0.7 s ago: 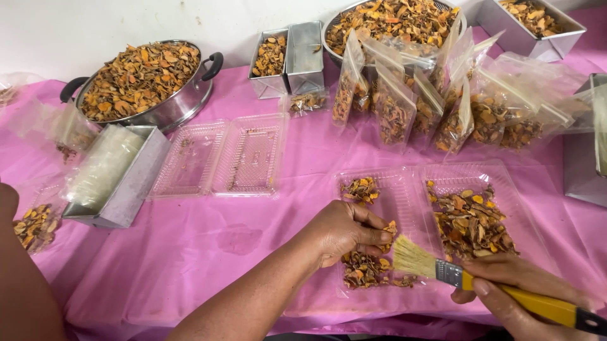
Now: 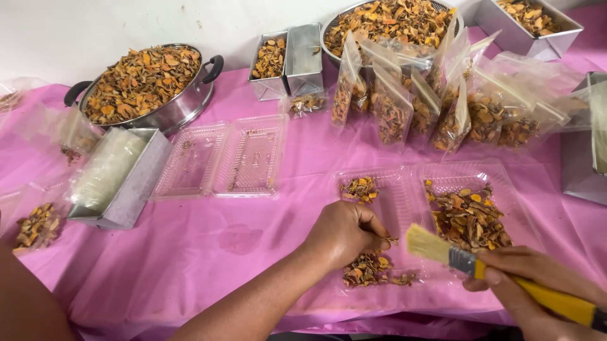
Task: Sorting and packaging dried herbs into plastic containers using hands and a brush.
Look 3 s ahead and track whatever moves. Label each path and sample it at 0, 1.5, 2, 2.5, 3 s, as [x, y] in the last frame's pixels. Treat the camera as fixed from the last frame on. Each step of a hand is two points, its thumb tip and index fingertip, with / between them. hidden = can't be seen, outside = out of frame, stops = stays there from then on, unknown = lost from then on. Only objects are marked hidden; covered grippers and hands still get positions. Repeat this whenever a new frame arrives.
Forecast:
yellow-handled paintbrush: [486, 269] [485, 276] [498, 279] [511, 276] [486, 276]
pinch of dried herb slices: [387, 241] [369, 188] hidden hidden hidden
left hand: [392, 246]/[389, 240] [367, 189]/[372, 184] [333, 192]/[353, 193] [384, 253]/[382, 256] [385, 275]/[398, 278]
right hand: [487, 266]/[470, 255] [484, 276]/[468, 260] [501, 282]/[485, 261] [518, 281]/[504, 260] [472, 271]/[471, 256]

